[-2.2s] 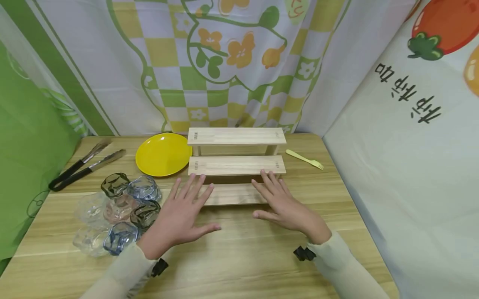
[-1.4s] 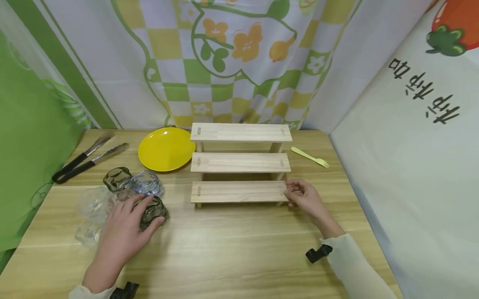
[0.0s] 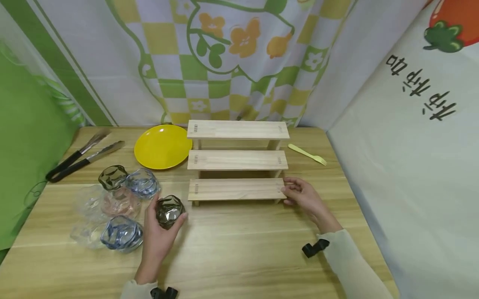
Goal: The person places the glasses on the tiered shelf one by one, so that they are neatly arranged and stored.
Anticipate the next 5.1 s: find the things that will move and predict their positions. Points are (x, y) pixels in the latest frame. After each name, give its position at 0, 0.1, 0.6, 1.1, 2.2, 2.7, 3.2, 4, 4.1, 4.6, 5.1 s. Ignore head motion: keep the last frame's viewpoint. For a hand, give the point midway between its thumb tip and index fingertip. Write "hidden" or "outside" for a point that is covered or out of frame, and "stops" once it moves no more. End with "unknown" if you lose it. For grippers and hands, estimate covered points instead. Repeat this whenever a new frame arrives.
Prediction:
smoky gray glass: (170, 211) (170, 211) (170, 210) (168, 210) (231, 145) (261, 122) (277, 118) stops
left hand: (176, 204) (174, 205) (178, 204) (178, 203) (242, 141) (273, 115) (289, 109) (284, 105) (277, 101) (226, 129) (175, 181)

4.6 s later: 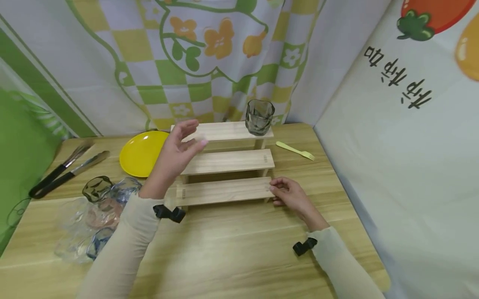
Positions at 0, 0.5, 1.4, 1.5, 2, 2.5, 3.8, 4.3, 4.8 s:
blue glass: (100, 244) (100, 244) (110, 248) (111, 248) (116, 245) (131, 238) (136, 229) stops
left hand: (206, 132) (157, 187) (122, 241) (122, 242) (127, 239) (144, 234) (146, 219) (141, 221) (145, 222)

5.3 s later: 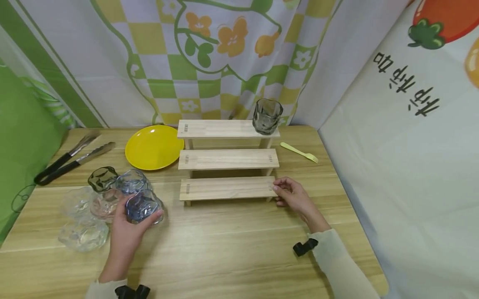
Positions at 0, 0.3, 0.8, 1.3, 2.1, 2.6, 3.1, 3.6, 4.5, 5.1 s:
blue glass: (144, 208) (150, 179) (178, 125) (195, 116) stops
blue glass: (132, 183) (132, 183) (132, 183) (132, 183) (132, 183) (132, 183) (139, 184) (155, 198) (154, 202) (154, 205)
left hand: (153, 201) (161, 174) (188, 121) (205, 111) (193, 108) (159, 156) (146, 179) (164, 193) (158, 197) (157, 200)

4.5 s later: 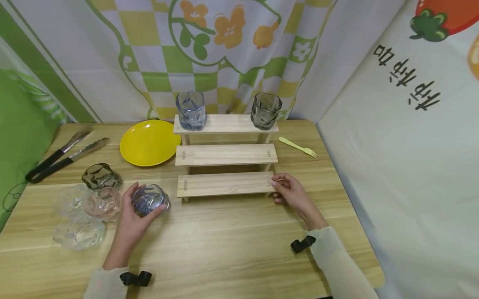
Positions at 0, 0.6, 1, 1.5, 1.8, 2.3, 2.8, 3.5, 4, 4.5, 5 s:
blue glass: (150, 200) (151, 203) (150, 204) (155, 190) (180, 165) (243, 147) (263, 145) stops
pink glass: (103, 203) (103, 203) (103, 203) (103, 203) (103, 203) (103, 203) (103, 203) (103, 203) (103, 203) (103, 203) (116, 207)
left hand: (155, 194) (154, 198) (156, 199) (162, 185) (187, 162) (249, 142) (270, 141) (271, 141) (222, 161) (144, 196) (147, 198)

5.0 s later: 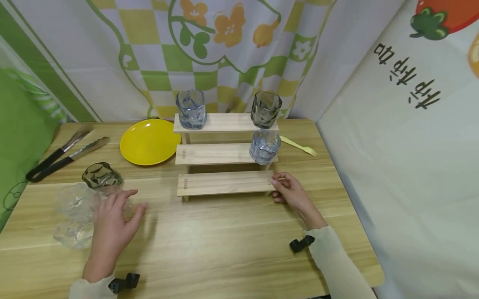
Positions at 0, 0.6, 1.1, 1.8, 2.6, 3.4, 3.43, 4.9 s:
pink glass: (117, 206) (135, 198) (136, 197) (138, 198) (140, 198) (148, 166) (149, 165) (188, 148)
left hand: (147, 197) (142, 192) (142, 190) (142, 192) (146, 191) (157, 161) (159, 159) (192, 144)

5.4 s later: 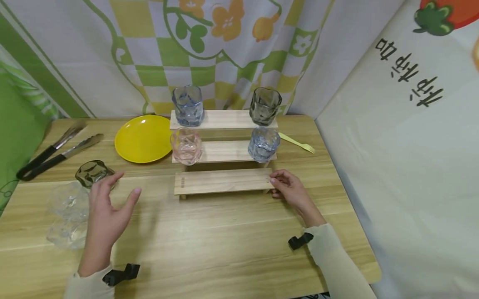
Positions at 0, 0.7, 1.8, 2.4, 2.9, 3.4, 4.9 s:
clear glass: (69, 233) (80, 228) (106, 219) (113, 216) (120, 215) (184, 199) (260, 175)
left hand: (137, 181) (89, 217) (112, 209) (119, 211) (129, 208) (195, 194) (265, 174)

